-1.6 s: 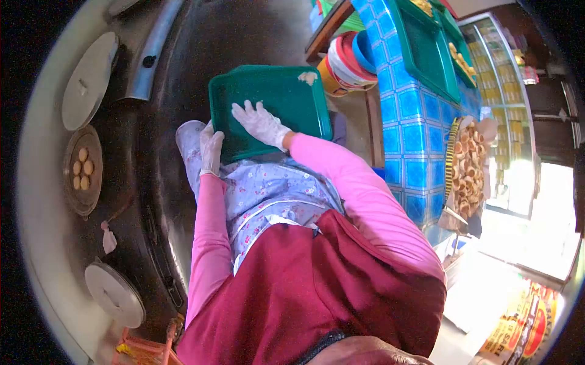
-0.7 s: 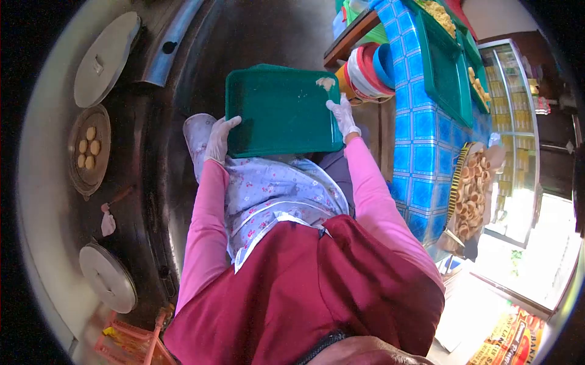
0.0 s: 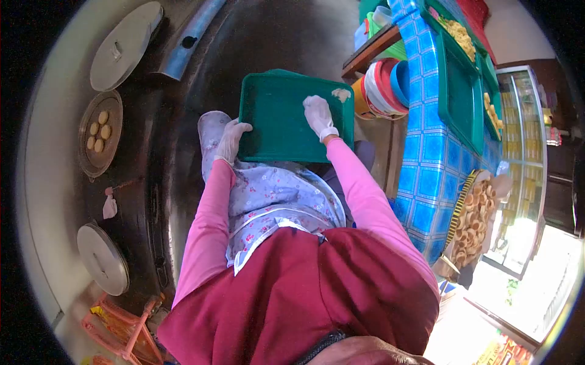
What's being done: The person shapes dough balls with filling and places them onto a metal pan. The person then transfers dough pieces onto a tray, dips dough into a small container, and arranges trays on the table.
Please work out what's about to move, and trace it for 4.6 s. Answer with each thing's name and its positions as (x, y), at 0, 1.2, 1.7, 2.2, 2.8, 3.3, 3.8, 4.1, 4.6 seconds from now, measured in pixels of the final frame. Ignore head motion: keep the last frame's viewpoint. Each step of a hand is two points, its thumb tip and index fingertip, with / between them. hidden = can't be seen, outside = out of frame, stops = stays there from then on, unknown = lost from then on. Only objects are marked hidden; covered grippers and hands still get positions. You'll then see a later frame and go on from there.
green plastic tray with dough scraps: (296, 118) (296, 119) (299, 111) (320, 98) (323, 100) (327, 101) (326, 100) (325, 99) (319, 104)
round metal pan lid: (123, 47) (123, 47) (123, 47) (123, 47) (120, 53) (120, 55) (97, 133) stops
left hand: (248, 126)/(253, 124) (250, 129)/(255, 125) (256, 130)/(258, 128) (278, 114)/(272, 114) (105, 64)/(105, 68) (107, 52)/(99, 58) (89, 136)/(88, 139) (91, 125)/(88, 130) (191, 93)/(194, 95)
right hand: (308, 107)/(307, 106) (330, 121)/(328, 120) (329, 103)/(324, 98) (342, 100)/(342, 101) (347, 111)/(345, 111) (347, 110)/(346, 110) (346, 111)/(346, 112) (346, 111)/(345, 112) (356, 117)/(354, 111)

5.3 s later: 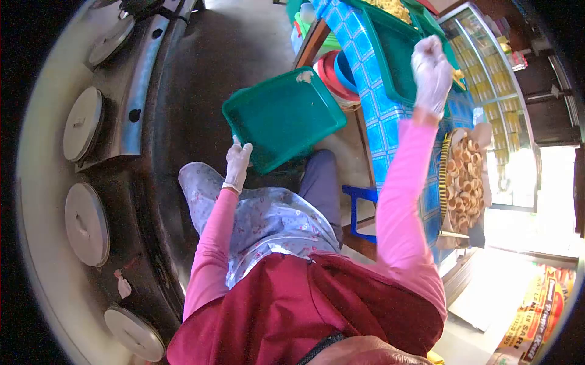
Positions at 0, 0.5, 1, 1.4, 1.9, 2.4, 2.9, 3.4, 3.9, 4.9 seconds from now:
green plastic tray with dough scraps: (284, 119) (288, 121) (296, 120) stops
empty green plastic tray: (402, 59) (402, 59) (402, 59) (402, 59) (429, 44) (401, 21) (398, 28) (415, 43) stops
left hand: (249, 145)/(241, 136) (255, 138)/(243, 129) (152, 193)/(156, 207) (119, 184)/(127, 187) (115, 193)/(125, 193) (118, 70)/(126, 77) (131, 48)/(134, 53) (152, 12)/(155, 21) (139, 24)/(144, 29) (203, 89)/(206, 91)
right hand: (433, 42)/(434, 44) outside (283, 56)/(282, 64) (377, 86)/(397, 76) (461, 21)/(460, 39) (385, 5)/(395, 15) (364, 13)/(373, 20) outside (267, 0)/(271, 1) (207, 29)/(210, 27)

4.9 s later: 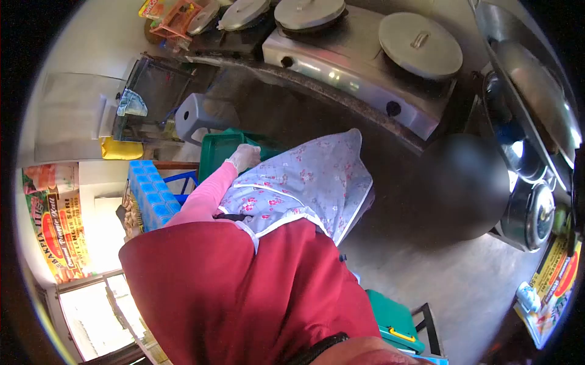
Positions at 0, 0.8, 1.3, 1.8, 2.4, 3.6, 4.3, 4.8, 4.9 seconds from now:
round metal pan lid: (245, 12) (245, 12) (245, 12) (245, 12) (260, 16) stops
small clear plastic container: hidden (394, 192) (274, 88) (219, 53) (193, 65) (190, 77) (187, 97) (175, 103) (174, 108)
large pale dough lump: hidden (385, 182) (252, 87) (200, 47) (183, 57) (175, 76) hidden hidden hidden
left hand: (259, 150)/(261, 154) (251, 146)/(256, 152) (263, 88)/(280, 92) (218, 67)/(234, 64) (180, 66)/(196, 67) (182, 84)/(192, 87) (171, 100)/(180, 114) (170, 102)/(183, 119) (171, 107)/(184, 124)
right hand: (405, 214)/(404, 219) (373, 191)/(379, 194) (264, 109)/(266, 106) (201, 42)/(205, 40) (260, 14)/(262, 13) (186, 80)/(183, 84) (202, 101)/(202, 105) (178, 108)/(183, 111) (176, 115)/(181, 115)

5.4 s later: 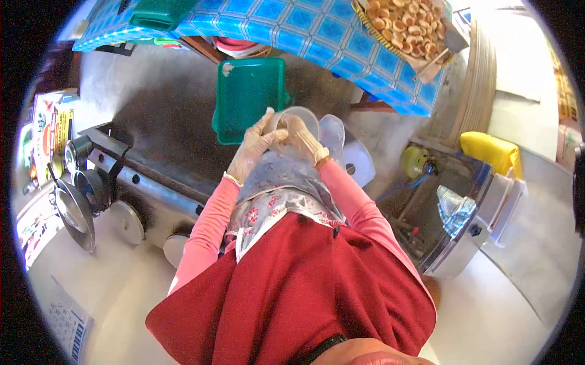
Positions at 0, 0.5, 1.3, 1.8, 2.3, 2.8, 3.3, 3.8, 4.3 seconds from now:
green plastic tray with dough scraps: (250, 99) (250, 99) (250, 99) (250, 99) (250, 99) (250, 99) (253, 102) (253, 112) (253, 112)
small clear plastic container: (296, 130) (330, 10) outside (268, 17) (248, 127) (257, 127) (244, 121) (238, 117) (247, 112)
large pale dough lump: hidden hidden outside outside (233, 75) (225, 75) (231, 80) stops
left hand: (284, 132)/(272, 111) (316, 4)/(290, 3) outside (253, 28)/(242, 33) (241, 138)/(240, 135) (248, 137)/(246, 134) (236, 133)/(240, 127) (229, 132)/(228, 127) (240, 127)/(226, 124)
right hand: (274, 127)/(272, 124) (308, 13)/(308, 11) outside outside (238, 68)/(234, 71) (230, 71)/(232, 76) (271, 114)/(272, 116) (239, 108)/(234, 106) (240, 130)/(242, 126)

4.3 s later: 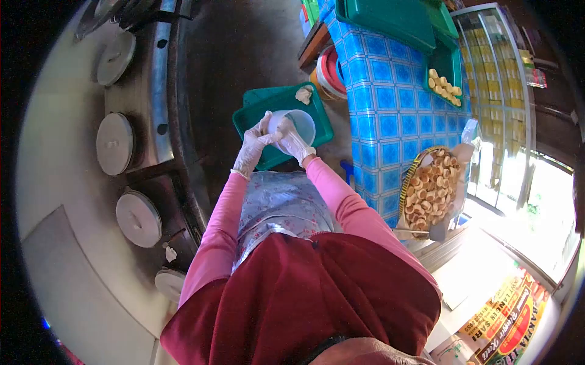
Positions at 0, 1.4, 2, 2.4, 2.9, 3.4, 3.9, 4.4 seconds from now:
small clear plastic container: (292, 130) (287, 126) (292, 118) (288, 123) (271, 129) (264, 137) stops
left hand: (280, 134)/(269, 115) (270, 127)/(264, 112) (274, 115)/(270, 100) (271, 121)/(265, 108) (259, 130)/(251, 120) (250, 138)/(245, 132) stops
right hand: (268, 129)/(272, 129) (276, 135)/(275, 133) (283, 116)/(284, 117) (268, 126)/(274, 125) (274, 120)/(273, 121) (310, 94)/(314, 88) (302, 87)/(302, 91) (302, 100)/(301, 98)

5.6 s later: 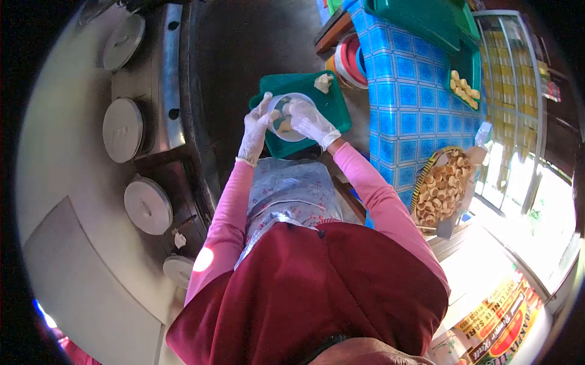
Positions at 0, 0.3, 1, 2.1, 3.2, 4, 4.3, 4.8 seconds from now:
small clear plastic container: (292, 117) (298, 117) (293, 118) (304, 111) (299, 116) (290, 122) (262, 130) (267, 138)
small pale dough piece: (285, 126) (286, 121) (289, 111) (291, 110) (289, 116) (289, 126) (332, 90) hidden
left hand: (275, 111)/(269, 97) (290, 113)/(277, 91) (276, 113)/(262, 102) (286, 112)/(282, 86) (280, 115)/(277, 96) (278, 118)/(269, 105) (247, 130)/(240, 122) (253, 137)/(247, 130)
right hand: (289, 118)/(289, 115) (278, 120)/(284, 119) (288, 110)/(286, 109) (290, 110)/(294, 105) (288, 121)/(288, 120) (290, 116)/(288, 116) (331, 88)/(332, 85) (326, 92)/(330, 80)

